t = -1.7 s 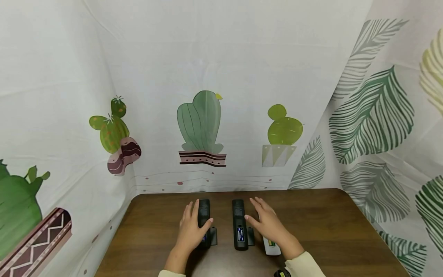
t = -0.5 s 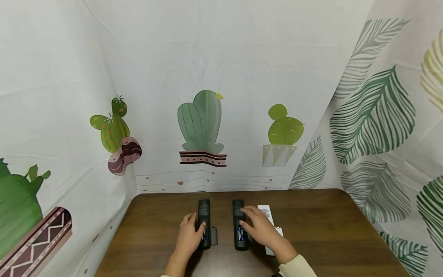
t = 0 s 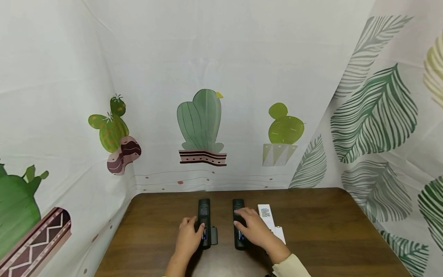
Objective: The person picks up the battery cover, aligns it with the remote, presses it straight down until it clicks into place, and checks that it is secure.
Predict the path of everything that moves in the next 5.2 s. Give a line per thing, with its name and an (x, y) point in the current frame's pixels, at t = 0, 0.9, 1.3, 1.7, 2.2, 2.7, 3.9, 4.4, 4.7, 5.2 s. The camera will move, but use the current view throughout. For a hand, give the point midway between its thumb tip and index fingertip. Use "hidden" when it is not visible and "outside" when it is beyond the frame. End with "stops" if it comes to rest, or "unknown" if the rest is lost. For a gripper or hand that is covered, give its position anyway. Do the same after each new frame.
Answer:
right hand: (236, 218) (224, 228) (217, 234) (216, 237) (216, 234) (214, 232) stops

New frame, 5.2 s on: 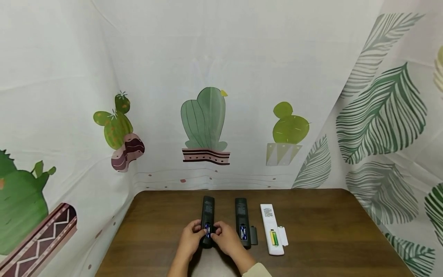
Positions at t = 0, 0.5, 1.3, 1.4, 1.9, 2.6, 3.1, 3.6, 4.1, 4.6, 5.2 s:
black remote control: (208, 220) (209, 217) (214, 214) (215, 213) (219, 212) (221, 210) (222, 211) (224, 211) stops
black battery cover: (215, 229) (217, 227) (223, 222) (225, 222) (232, 221) (235, 216) (228, 218) (226, 222) stops
left hand: (205, 226) (206, 223) (213, 222) (213, 221) (216, 218) (220, 221) (221, 224) (222, 225) stops
right hand: (214, 231) (216, 230) (223, 224) (224, 223) (233, 220) (236, 212) (230, 215) (228, 218) stops

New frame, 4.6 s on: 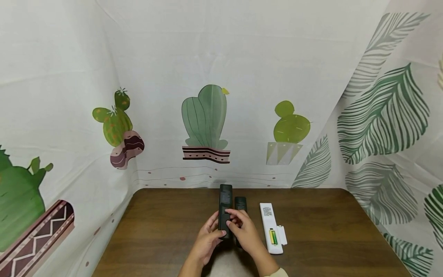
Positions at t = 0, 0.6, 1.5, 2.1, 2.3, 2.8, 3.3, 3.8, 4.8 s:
right hand: (227, 217) (228, 218) (231, 215) stops

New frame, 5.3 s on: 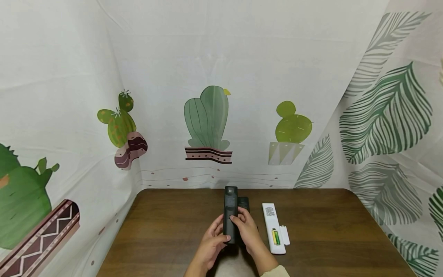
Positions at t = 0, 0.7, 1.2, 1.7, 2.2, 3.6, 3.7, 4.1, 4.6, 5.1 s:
black remote control: (230, 215) (225, 213) (223, 212) (219, 214) (218, 215) (215, 218) stops
black battery cover: (230, 226) (225, 224) (223, 223) (219, 223) (218, 224) (214, 226) stops
left hand: (228, 226) (224, 223) (221, 223) (218, 223) (217, 225) (213, 228) stops
right hand: (235, 212) (234, 213) (230, 217) (227, 221) (225, 221) (221, 225) (221, 225) (220, 226) stops

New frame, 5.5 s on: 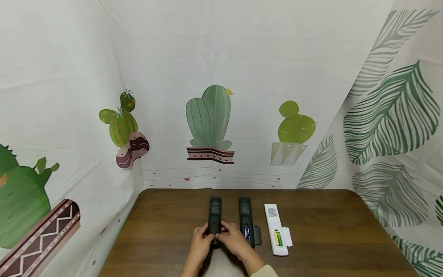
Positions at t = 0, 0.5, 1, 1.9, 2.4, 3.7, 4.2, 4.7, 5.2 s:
left hand: (213, 230) (212, 231) (211, 232) (211, 232) (211, 233) (208, 227) (213, 225) (219, 226) (221, 228)
right hand: (220, 229) (220, 231) (220, 231) (220, 232) (220, 232) (222, 228) (225, 223) (231, 220) (236, 221)

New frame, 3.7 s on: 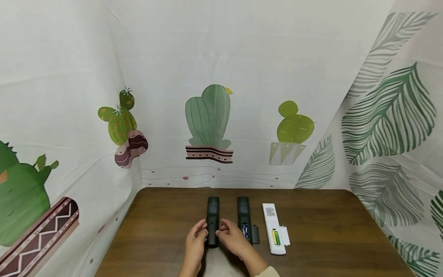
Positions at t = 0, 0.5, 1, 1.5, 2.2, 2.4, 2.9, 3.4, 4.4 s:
left hand: (207, 226) (211, 224) (217, 224) (220, 227) (225, 230) (226, 231) (229, 231) (232, 234) (240, 235)
right hand: (220, 227) (223, 222) (229, 219) (234, 220) (245, 222) (248, 223) (254, 225) (253, 228) (251, 229)

